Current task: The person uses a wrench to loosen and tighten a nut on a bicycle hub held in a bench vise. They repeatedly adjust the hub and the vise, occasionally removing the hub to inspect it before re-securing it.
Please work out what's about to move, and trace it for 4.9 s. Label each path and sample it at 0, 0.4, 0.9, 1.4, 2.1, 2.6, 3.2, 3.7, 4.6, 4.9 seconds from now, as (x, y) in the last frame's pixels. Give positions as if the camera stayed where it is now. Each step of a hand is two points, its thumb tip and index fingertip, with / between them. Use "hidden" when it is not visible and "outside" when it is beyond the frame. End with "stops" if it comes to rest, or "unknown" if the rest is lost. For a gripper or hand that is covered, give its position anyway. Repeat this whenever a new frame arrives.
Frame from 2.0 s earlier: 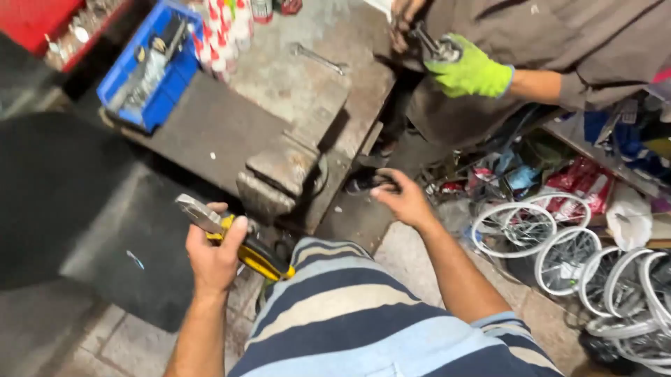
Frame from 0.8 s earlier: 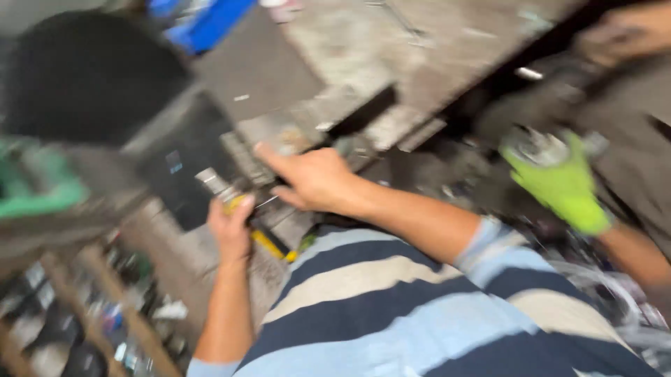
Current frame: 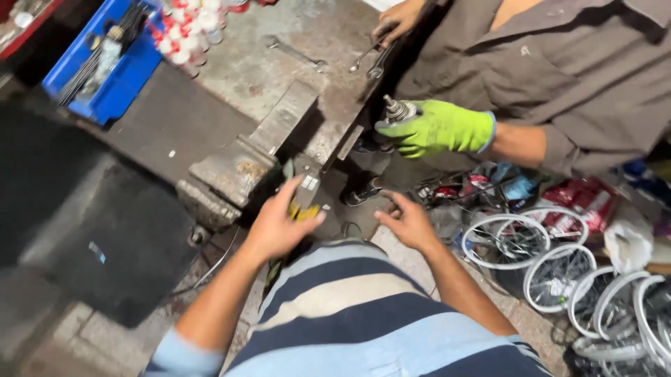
yellow-handled pliers: (302, 204) (310, 162) (317, 119) (306, 139) stops
metal bicycle hub with brake arm: (398, 115) (398, 115) (398, 115) (319, 190) (231, 268) (132, 182) (115, 178) (104, 264) (306, 264) (307, 245)
steel vise handle: (197, 237) (197, 237) (197, 237) (197, 237) (197, 237) (197, 237) (213, 241) (139, 204) (221, 258) (221, 258)
left hand: (321, 218)/(302, 176) (341, 126)/(331, 104) (336, 143)/(337, 127) (289, 208)/(294, 175) (226, 286)/(220, 257) (123, 203)/(140, 172) (122, 209)/(130, 177) (126, 278)/(130, 238) (309, 280)/(300, 268) (301, 276)/(295, 271)
right hand: (378, 216)/(383, 194) (412, 198)/(417, 192) (369, 179)/(366, 168) (330, 222)/(322, 227) (253, 292)/(247, 289) (229, 253)/(240, 240) (194, 247)/(220, 247) (113, 256)/(130, 205) (274, 301)/(281, 285) (303, 285)/(305, 273)

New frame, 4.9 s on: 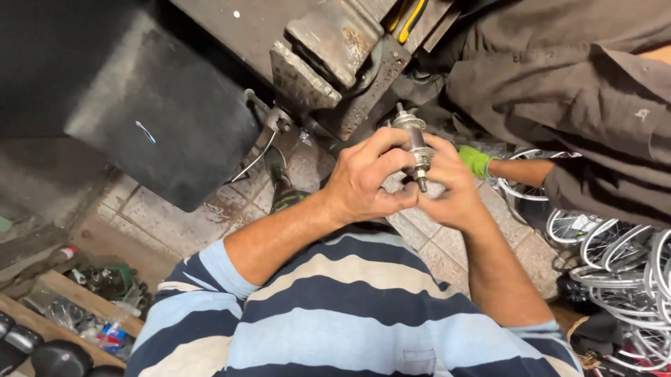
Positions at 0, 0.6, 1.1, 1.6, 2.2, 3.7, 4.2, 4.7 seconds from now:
metal bicycle hub with brake arm: (412, 145) (416, 115) (377, 106) (372, 114) (366, 116) stops
steel vise handle: (281, 124) (283, 128) (230, 82) (267, 118) (324, 168) (230, 94) (281, 142) (299, 150)
left hand: (421, 177)/(419, 170) (270, 150)/(272, 120) (250, 114)/(249, 80) (261, 123)/(267, 98) (313, 190)/(326, 165) (290, 176)/(314, 166) (287, 150)/(300, 160) (312, 172)/(334, 158)
right hand: (402, 188)/(403, 176) (417, 155)/(407, 120) (383, 137)/(373, 113) (380, 148)/(372, 118) (372, 146)/(363, 119) (364, 147)/(357, 120) stops

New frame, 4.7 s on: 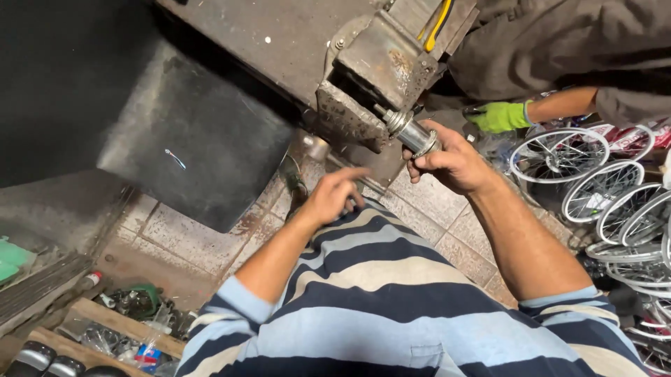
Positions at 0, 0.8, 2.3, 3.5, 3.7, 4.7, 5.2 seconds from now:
metal bicycle hub with brake arm: (411, 133) (415, 135) (408, 124) (418, 119) (418, 119) (421, 124) (415, 121)
steel vise handle: (346, 168) (286, 123) (340, 157) (327, 126) (327, 127) hidden hidden
left hand: (357, 187)/(376, 171) (299, 124)/(296, 109) (364, 169)/(349, 175) (334, 129)/(328, 132) (325, 129)/(326, 135) (372, 114)/(365, 112) unknown
right hand: (418, 165)/(407, 137) (422, 165)/(411, 137) (405, 134)/(408, 133) (413, 128)/(419, 128) (411, 131)/(413, 129) (424, 120)/(406, 134) (459, 117)/(426, 133)

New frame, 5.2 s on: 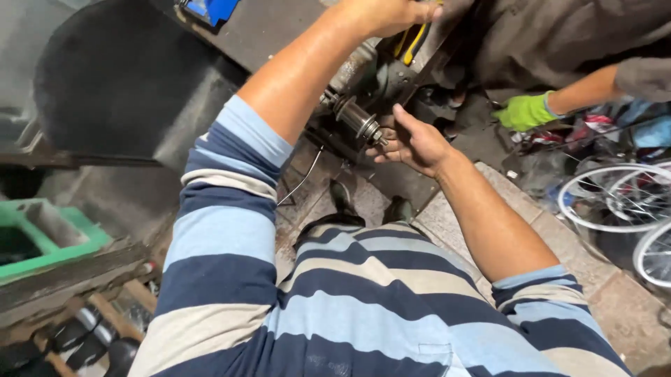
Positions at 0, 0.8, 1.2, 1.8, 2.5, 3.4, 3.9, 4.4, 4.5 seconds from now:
metal bicycle hub with brake arm: (356, 118) (356, 118) (356, 118) (353, 105) (364, 104) (379, 95) (381, 95) (383, 96) (375, 97)
silver offset ring wrench: hidden (333, 178) (371, 151) (366, 147) (370, 154) (391, 151) (390, 152) (405, 130) (402, 133)
right hand: (396, 107)/(372, 125) (405, 106)/(384, 119) (411, 121)/(392, 131) (381, 123)/(369, 120) (362, 134)/(369, 110) (381, 127)/(388, 124) (386, 126)/(392, 123) (384, 126)/(392, 106) (376, 128)/(387, 105)

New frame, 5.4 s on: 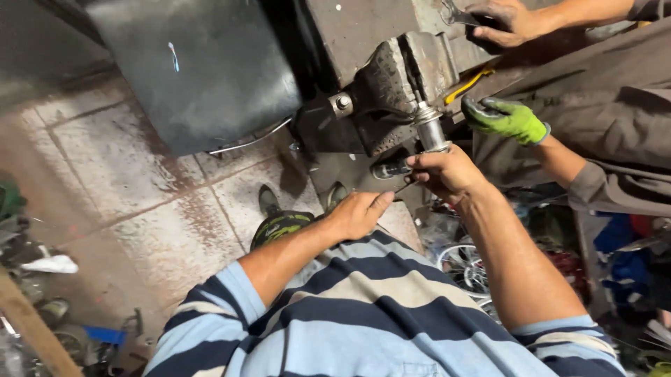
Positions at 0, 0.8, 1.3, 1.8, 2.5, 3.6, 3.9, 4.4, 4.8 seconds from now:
metal bicycle hub with brake arm: (431, 132) (421, 127) (419, 124) (452, 177) (502, 184) outside outside outside outside
silver offset ring wrench: (401, 190) (411, 188) (376, 200) (395, 146) (467, 174) outside outside outside outside
left hand: (389, 191)/(379, 218) (409, 199)/(386, 227) (377, 207)/(349, 207) (381, 154)/(393, 140) (465, 185)/(472, 156) outside outside outside outside
right hand: (406, 163)/(420, 162) (403, 150)/(408, 128) (413, 138)/(421, 137) (443, 194)/(440, 178) (496, 197)/(480, 186) outside outside outside outside

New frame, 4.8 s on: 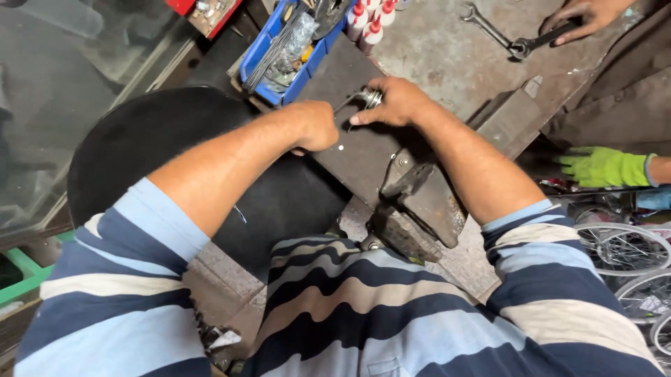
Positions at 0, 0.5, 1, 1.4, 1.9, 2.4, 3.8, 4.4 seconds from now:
metal bicycle hub with brake arm: (374, 99) (378, 101) (382, 103) (379, 101) (370, 100) (382, 100) stops
silver offset ring wrench: (344, 105) (347, 108) (347, 115) (349, 122) (345, 121) (351, 117) (360, 124) (356, 113)
left hand: (333, 131)/(319, 142) (339, 135)/(325, 130) (340, 128)/(327, 139) (345, 133)/(335, 140) (344, 125)/(322, 123) (349, 117)/(330, 113) (364, 130)/(354, 102) (356, 124)/(351, 106)
right hand: (350, 122)/(366, 100) (355, 123)/(369, 106) (359, 122)/(374, 109) (351, 108)/(377, 102) (346, 111)/(371, 95) (353, 109)/(381, 91) (370, 94)/(378, 77) (364, 121)/(382, 79)

